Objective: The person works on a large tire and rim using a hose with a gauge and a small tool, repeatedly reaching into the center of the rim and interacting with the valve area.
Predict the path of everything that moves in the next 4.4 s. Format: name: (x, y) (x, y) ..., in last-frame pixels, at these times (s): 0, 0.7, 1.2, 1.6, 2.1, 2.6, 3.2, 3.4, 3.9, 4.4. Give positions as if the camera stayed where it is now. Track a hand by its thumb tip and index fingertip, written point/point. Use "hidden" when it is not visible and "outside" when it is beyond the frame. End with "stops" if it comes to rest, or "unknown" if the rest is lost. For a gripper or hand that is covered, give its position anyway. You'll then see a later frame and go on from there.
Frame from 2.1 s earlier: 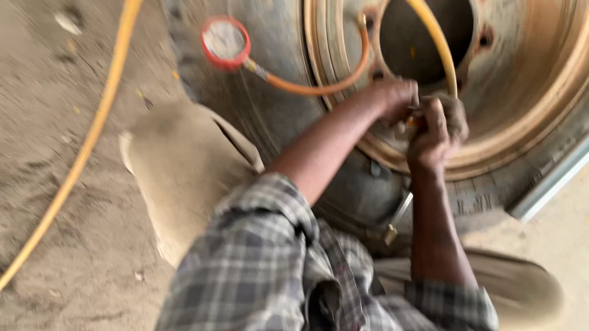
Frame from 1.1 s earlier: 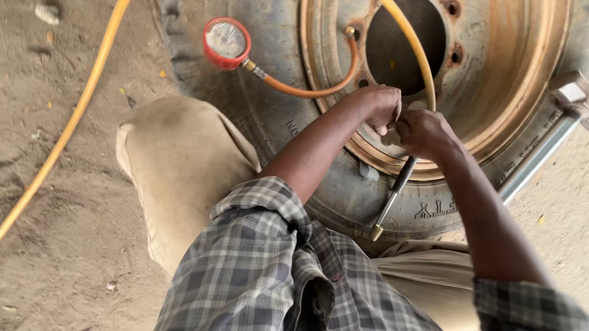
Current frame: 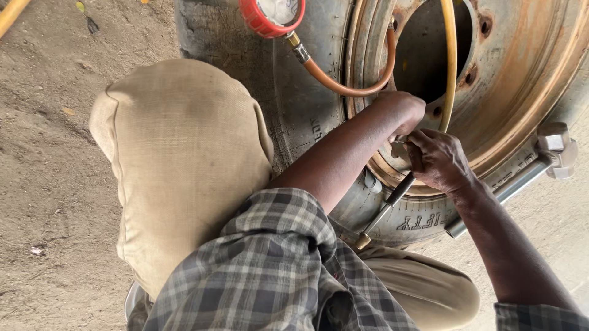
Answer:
small orange-handled valve tool: (410, 143) (418, 145) (414, 150) (415, 141) (417, 145) (418, 144) (415, 142) (416, 138) (423, 148) (410, 145)
left hand: (390, 142)/(393, 129) (395, 144)/(401, 129) (400, 144)/(396, 131) (401, 143)/(403, 128) (404, 142)/(406, 121) (394, 144)/(399, 128) (395, 144)/(400, 126) (396, 144)/(401, 125) (394, 150)/(397, 135) (393, 145)/(398, 124)
right hand: (413, 147)/(405, 139) (413, 147)/(415, 152) (414, 149)/(409, 143) (419, 140)/(419, 156) (416, 145)/(411, 140) (416, 138)/(415, 146) (415, 143)/(401, 134) (415, 145)/(404, 137) (422, 150)/(420, 132) (414, 142)/(411, 152)

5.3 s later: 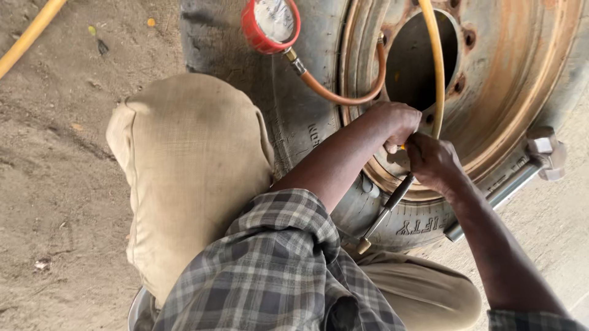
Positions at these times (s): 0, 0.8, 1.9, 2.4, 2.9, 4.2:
small orange-handled valve tool: (407, 147) (409, 144) (412, 144) (415, 145) (409, 140) (415, 136)

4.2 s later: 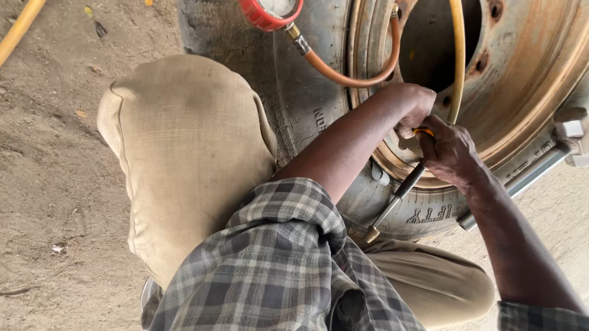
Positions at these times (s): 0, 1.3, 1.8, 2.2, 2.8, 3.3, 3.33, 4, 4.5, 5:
small orange-handled valve tool: (422, 131) (418, 136) (420, 141) (420, 137) (417, 136) (415, 141) (414, 141) (418, 131) (416, 136) (420, 135)
right hand: (424, 136)/(418, 131) (421, 141)/(400, 124) (421, 135)/(421, 146) (422, 140)/(410, 129) (420, 137)/(402, 123) (420, 133)/(416, 142) (420, 133)/(416, 137) (421, 136)/(413, 125) (418, 130)/(415, 134) (419, 135)/(408, 123)

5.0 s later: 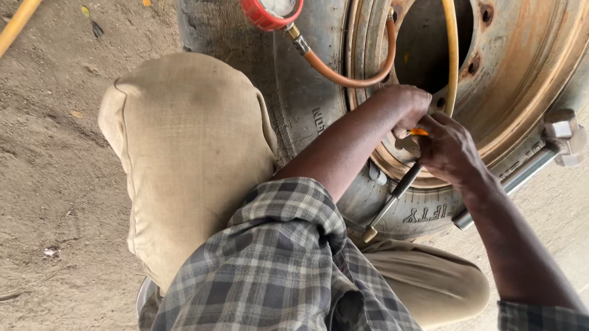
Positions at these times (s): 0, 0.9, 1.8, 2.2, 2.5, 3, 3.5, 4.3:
small orange-handled valve tool: (419, 132) (428, 130) (427, 128) (422, 128) (421, 130) (426, 137) (421, 141) (437, 139)
left hand: (399, 137)/(399, 123) (398, 136)/(396, 122) (396, 136)/(394, 124) (394, 136)/(392, 125) (387, 136)/(384, 127) (378, 135)/(382, 133) (377, 137)/(384, 138) (377, 138)/(385, 137)
right hand: (418, 133)/(407, 120) (424, 133)/(432, 119) (418, 140)/(425, 123) (422, 132)/(422, 124) (414, 134)/(418, 124) (416, 137)/(435, 121) (413, 135)/(430, 122) (435, 136)/(445, 129)

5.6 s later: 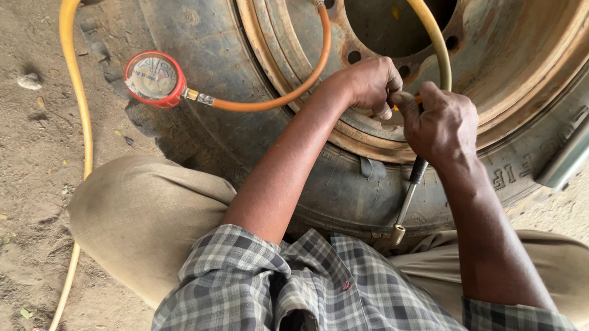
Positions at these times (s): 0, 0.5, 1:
left hand: (385, 118)/(390, 108) (386, 117)/(393, 108) (391, 110)/(400, 99)
right hand: (396, 98)/(420, 110) (403, 99)/(418, 106) (411, 93)/(419, 101)

